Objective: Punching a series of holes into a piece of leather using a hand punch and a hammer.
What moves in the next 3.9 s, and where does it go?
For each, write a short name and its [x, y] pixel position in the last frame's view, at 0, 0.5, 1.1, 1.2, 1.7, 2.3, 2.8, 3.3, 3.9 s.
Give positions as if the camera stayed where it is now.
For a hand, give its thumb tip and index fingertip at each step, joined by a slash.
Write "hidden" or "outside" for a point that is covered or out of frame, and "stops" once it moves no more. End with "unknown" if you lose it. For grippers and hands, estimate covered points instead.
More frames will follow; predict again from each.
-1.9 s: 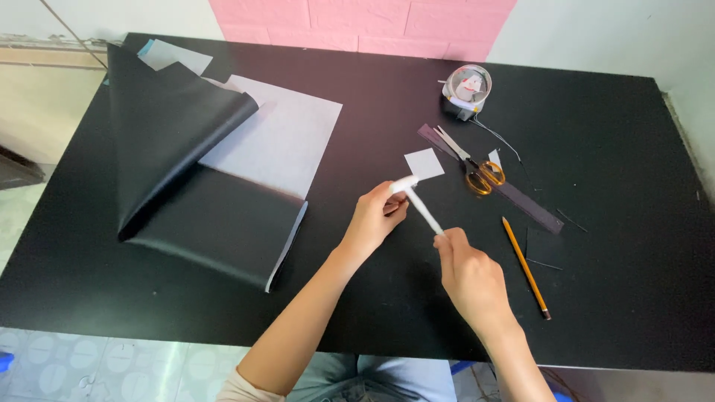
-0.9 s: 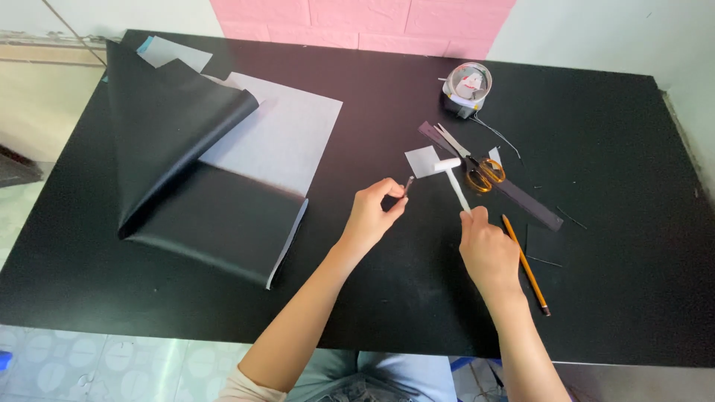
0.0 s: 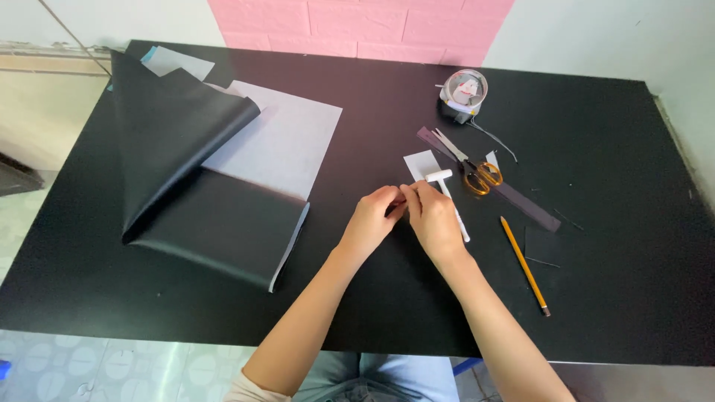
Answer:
metal hand punch: [403, 195] [410, 194] [418, 190] [420, 189] [422, 188] [423, 188] [412, 188] [415, 180] [408, 179]
left hand: [405, 205]/[405, 203] [392, 205]/[402, 199] [392, 203]/[400, 200] [392, 203]/[401, 199] [390, 203]/[400, 200] [390, 204]/[400, 200] [390, 203]/[401, 200] [418, 184]/[417, 178] [411, 190]/[407, 185]
right hand: [402, 190]/[407, 199] [405, 182]/[408, 201] [410, 182]/[405, 199] [418, 179]/[407, 198] [422, 178]/[410, 197] [424, 178]/[411, 197] [403, 185]/[408, 201] [403, 188]/[407, 193] [475, 212]/[472, 211]

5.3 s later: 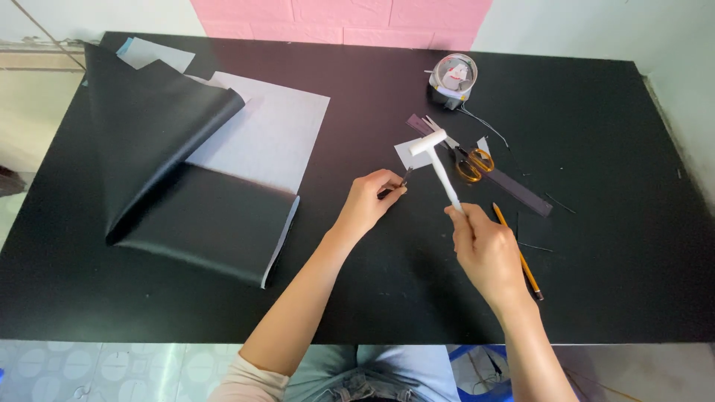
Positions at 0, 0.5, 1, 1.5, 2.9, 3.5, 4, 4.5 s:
white hammer: [445, 180] [430, 192] [371, 223] [440, 184] [423, 185] [423, 183] [427, 184] [452, 188]
right hand: [453, 213]/[447, 212] [439, 222]/[444, 224] [400, 256]/[392, 259] [457, 225]/[457, 225] [427, 224]/[434, 234] [427, 223]/[434, 236] [428, 225]/[437, 236] [448, 210]/[466, 228]

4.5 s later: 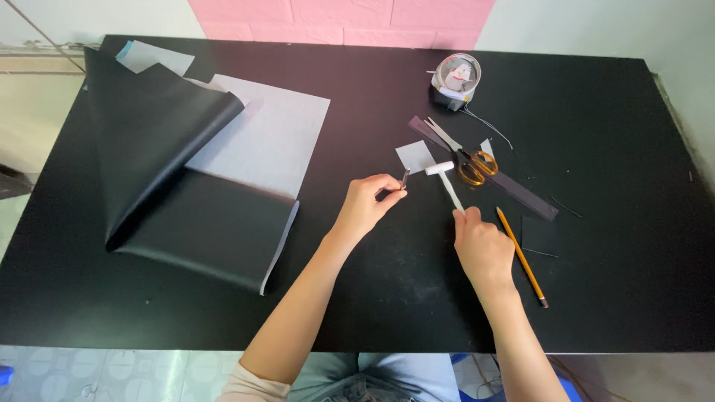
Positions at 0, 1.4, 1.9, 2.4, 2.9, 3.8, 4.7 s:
white hammer: [452, 194] [436, 180] stops
metal hand punch: [404, 180] [407, 182] [423, 178] [427, 175] [414, 179] stops
small black leather piece: [384, 194] [396, 190] [397, 186] [398, 185] stops
left hand: [403, 193]/[403, 190] [399, 192]/[403, 188] [397, 196]/[402, 189] [397, 195]/[403, 189] [398, 196]/[403, 189] [397, 195]/[403, 190] [389, 183]/[390, 164]
right hand: [450, 213]/[468, 232] [402, 178]/[411, 190] [417, 174]/[409, 186] [424, 169]/[414, 184] [404, 178]/[410, 190] [401, 178]/[409, 189] [400, 184]/[407, 189]

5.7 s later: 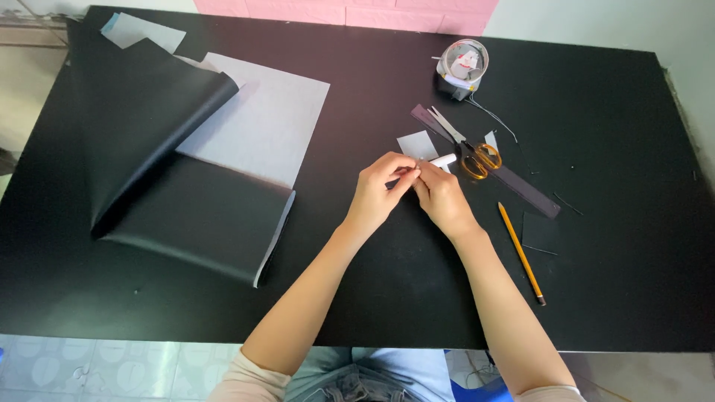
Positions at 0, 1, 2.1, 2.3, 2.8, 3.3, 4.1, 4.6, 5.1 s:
white hammer: [450, 173] [484, 189] [466, 185] [466, 181] [446, 187] [452, 186] [481, 185] [459, 191] [453, 182]
left hand: [416, 171]/[416, 167] [415, 184]/[416, 179] stops
right hand: [404, 169]/[407, 181] [491, 207]/[491, 206] [460, 218]/[463, 222] [457, 217]/[461, 221] [449, 219]/[454, 227] [454, 219]/[458, 224] [469, 218]/[465, 220] [458, 211]/[468, 223] [416, 180]/[437, 167]

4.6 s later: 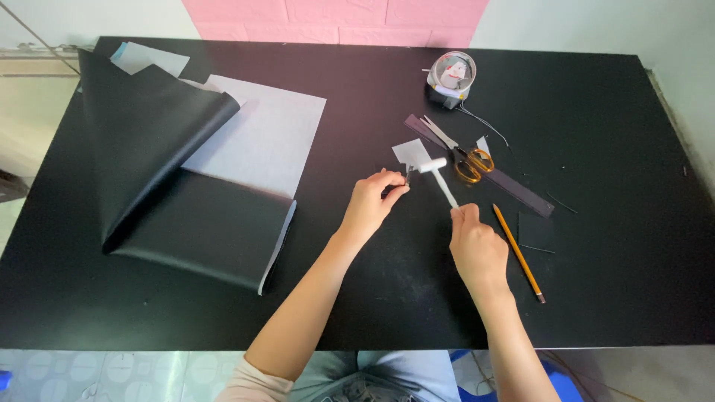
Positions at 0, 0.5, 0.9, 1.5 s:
white hammer: [446, 191] [433, 179] stops
left hand: [407, 188]/[407, 184] [408, 189]/[409, 185] [390, 183]/[402, 176] [395, 186]/[406, 185]
right hand: [452, 214]/[463, 225] [409, 185]/[429, 172] [403, 172]/[415, 188] [406, 179]/[416, 193]

